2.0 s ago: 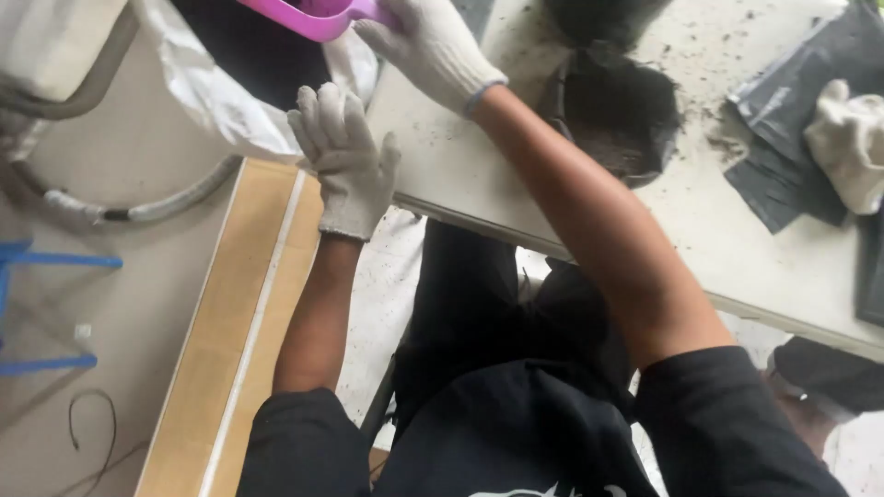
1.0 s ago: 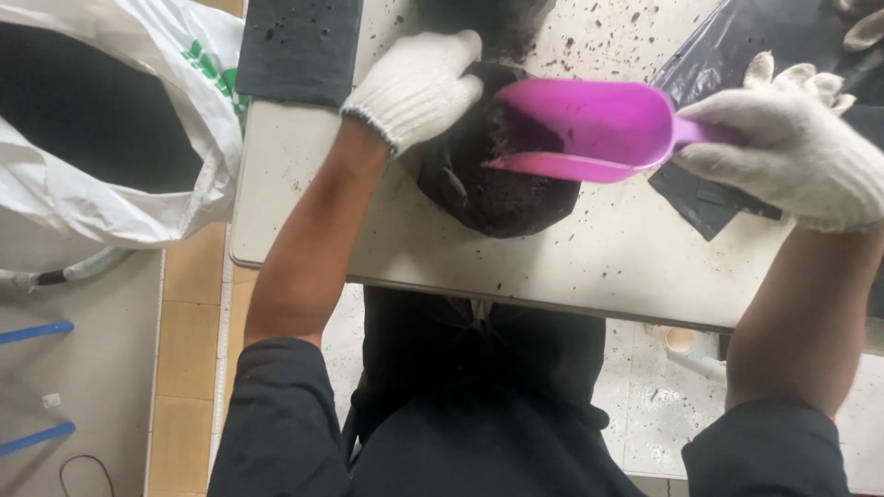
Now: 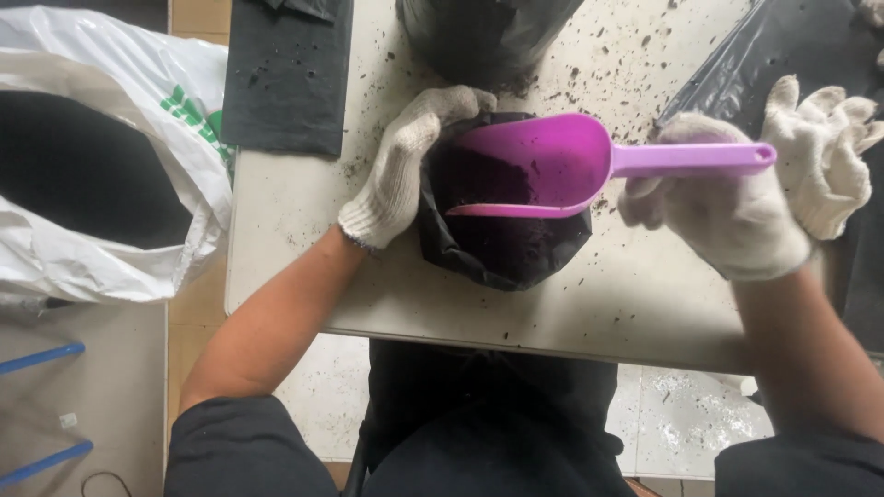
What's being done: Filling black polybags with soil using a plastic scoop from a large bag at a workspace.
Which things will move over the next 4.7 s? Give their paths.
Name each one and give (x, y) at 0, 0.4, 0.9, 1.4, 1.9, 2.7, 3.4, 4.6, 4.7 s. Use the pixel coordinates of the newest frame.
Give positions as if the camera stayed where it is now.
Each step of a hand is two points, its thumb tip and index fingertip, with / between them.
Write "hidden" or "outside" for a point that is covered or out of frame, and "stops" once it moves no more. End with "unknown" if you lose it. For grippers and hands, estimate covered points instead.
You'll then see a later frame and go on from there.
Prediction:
pink plastic scoop: (566, 166) (552, 191) (560, 192) (563, 190) (578, 187) (590, 183) (620, 178) (572, 183) (562, 182)
right hand: (736, 174)/(657, 146) (668, 196)/(637, 170) (688, 207)/(655, 173) (680, 203)/(654, 172) (704, 191)/(675, 164) (717, 192)/(696, 164) (761, 175)/(754, 181) (620, 180)/(622, 204) (662, 162)/(634, 165)

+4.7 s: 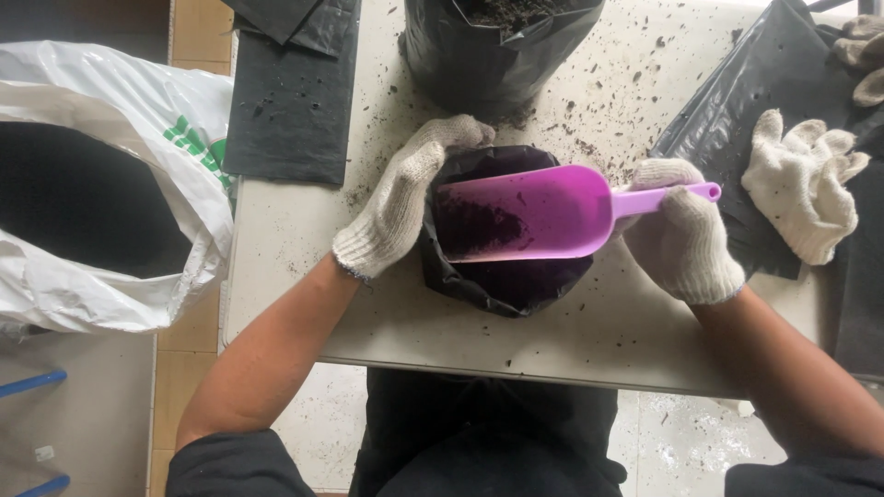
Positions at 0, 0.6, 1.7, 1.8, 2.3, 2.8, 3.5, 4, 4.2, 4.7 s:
pink plastic scoop: (566, 211) (571, 207) (556, 227) (560, 227) (569, 223) (589, 213) (558, 212) (545, 215) stops
left hand: (436, 146)/(481, 134) (438, 147)/(484, 139) (444, 155)/(482, 144) (441, 157)/(482, 146) (439, 153)/(483, 138) (452, 194)/(424, 191) (436, 176)/(433, 192) (443, 179)/(407, 198) (467, 198)/(474, 128) (495, 230)/(490, 148)
right hand: (664, 194)/(636, 196) (675, 185)/(642, 219) (612, 241)/(643, 217) (621, 243)/(632, 207) (631, 240)/(634, 198) (657, 232)/(648, 195) (612, 234)/(627, 205) (586, 237)/(581, 207) (599, 244)/(591, 209) (584, 240)/(581, 196)

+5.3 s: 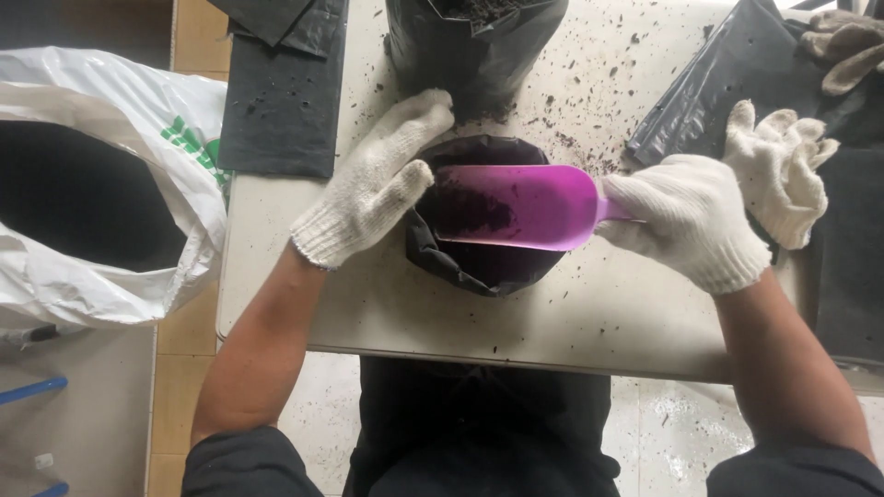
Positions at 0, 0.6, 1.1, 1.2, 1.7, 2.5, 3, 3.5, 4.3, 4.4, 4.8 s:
pink plastic scoop: (548, 207) (543, 210) (550, 200) (563, 187) (534, 193) (542, 211) (568, 194) (562, 179) (538, 203) (542, 202) (536, 210)
left hand: (422, 165)/(447, 107) (396, 121)/(453, 108) (384, 111)/(460, 115) (384, 110)/(459, 110) (403, 131)/(473, 115) (387, 122)/(471, 119) (382, 126)/(474, 127) (386, 121)/(454, 103) (383, 110)/(479, 135) (379, 113)/(478, 135) (378, 110)/(467, 114)
right hand: (601, 226)/(591, 191) (588, 226)/(568, 198) (595, 224)/(584, 182) (611, 215)/(596, 188) (569, 221)/(562, 192) (580, 228)/(576, 197) (613, 230)/(599, 170) (621, 215)/(595, 162) (575, 223)/(559, 181) (581, 224)/(573, 180) (577, 227)/(565, 184)

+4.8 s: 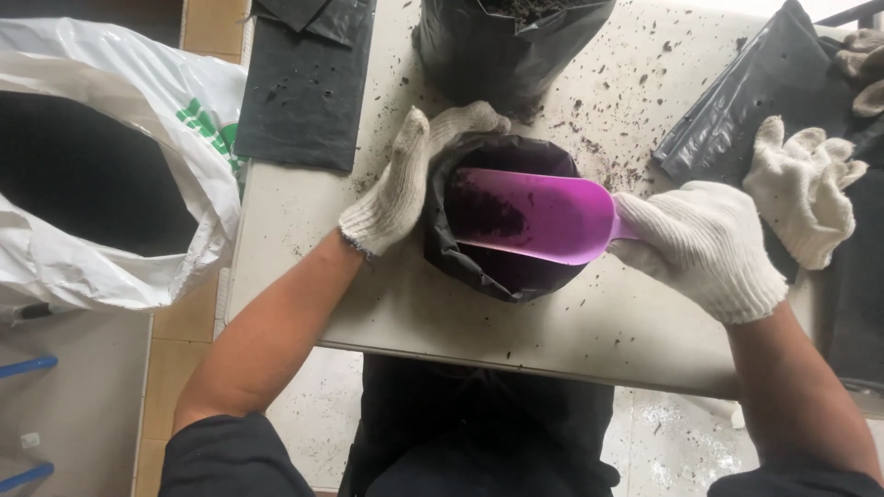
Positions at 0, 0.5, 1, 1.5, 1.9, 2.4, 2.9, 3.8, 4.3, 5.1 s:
pink plastic scoop: (564, 220) (548, 206) (533, 193) (555, 201) (547, 191) (645, 173) (569, 215) (604, 200) (624, 185) (561, 199)
left hand: (414, 110)/(500, 118) (437, 154)/(508, 124) (439, 180)/(506, 125) (451, 178)/(507, 119) (488, 174)/(505, 119) (421, 134)/(477, 75) (443, 153)/(499, 104) (428, 119)/(488, 105) (430, 112)/(504, 122) (496, 192)/(513, 121)
right hand: (606, 239)/(595, 195) (591, 223)/(573, 179) (585, 198)/(569, 162) (598, 234)/(590, 191) (672, 175)/(570, 192) (667, 204)/(720, 202) (615, 238)/(599, 197) (651, 232)/(642, 179) (675, 219)/(666, 209) (597, 227)/(595, 182)

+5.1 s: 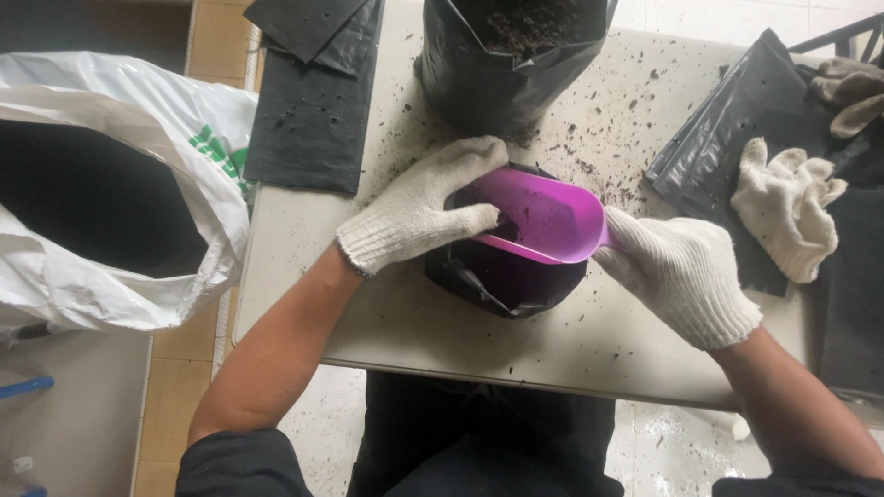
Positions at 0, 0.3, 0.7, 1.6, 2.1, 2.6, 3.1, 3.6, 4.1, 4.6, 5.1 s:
pink plastic scoop: (558, 221) (555, 218) (565, 233) (581, 230) (576, 228) (570, 225) (574, 218) (571, 229) (564, 230) (573, 223) (568, 218)
left hand: (496, 216)/(511, 149) (491, 206)/(508, 151) (458, 178)/(493, 134) (456, 168)/(495, 145) (456, 167)/(502, 146) (448, 164)/(495, 145) (432, 159)/(476, 124) (436, 158)/(478, 125) (440, 158)/(485, 134) (440, 160)/(486, 140) (432, 150)/(486, 140)
right hand: (593, 248)/(590, 206) (587, 247)/(584, 208) (604, 258)/(586, 214) (615, 254)/(614, 207) (614, 248)/(602, 208) (606, 244)/(599, 204) (611, 228)/(625, 206) (617, 249)/(608, 205) (606, 246)/(614, 228) (616, 237)/(641, 218) (615, 237)/(615, 204)

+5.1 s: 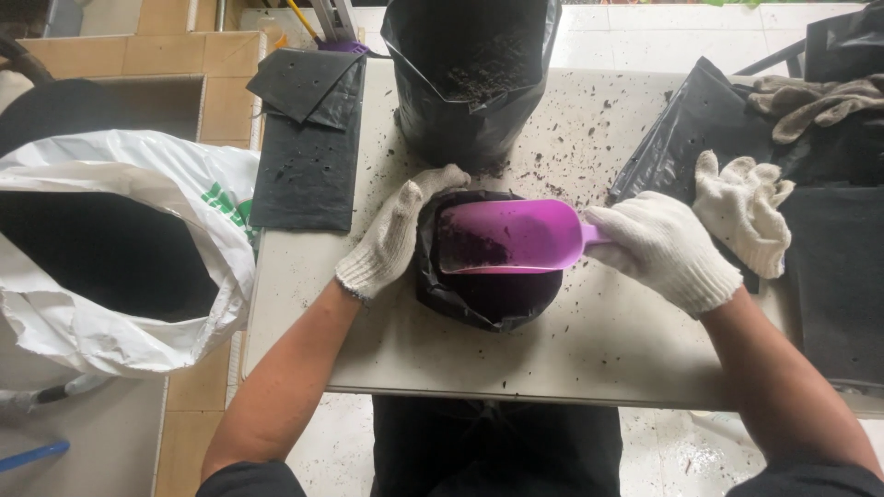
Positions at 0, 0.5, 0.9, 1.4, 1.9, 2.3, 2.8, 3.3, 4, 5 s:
pink plastic scoop: (541, 236) (535, 243) (552, 239) (540, 243) (562, 223) (545, 242) (589, 213) (540, 244) (541, 246) (548, 243)
left hand: (409, 185)/(460, 173) (421, 177)/(467, 175) (416, 174)/(466, 171) (400, 177)/(461, 164) (397, 177)/(447, 171) (421, 189)/(455, 180) (419, 180)/(446, 192) (405, 194)/(452, 187) (427, 181)/(456, 191) (414, 183)/(444, 169)
right hand: (584, 248)/(582, 220) (576, 253)/(584, 222) (592, 257)/(592, 216) (585, 255)/(579, 222) (611, 240)/(604, 234) (596, 258)/(591, 232) (638, 216)/(624, 235) (584, 256)/(589, 239) (586, 240)/(591, 224) (598, 237)/(589, 213)

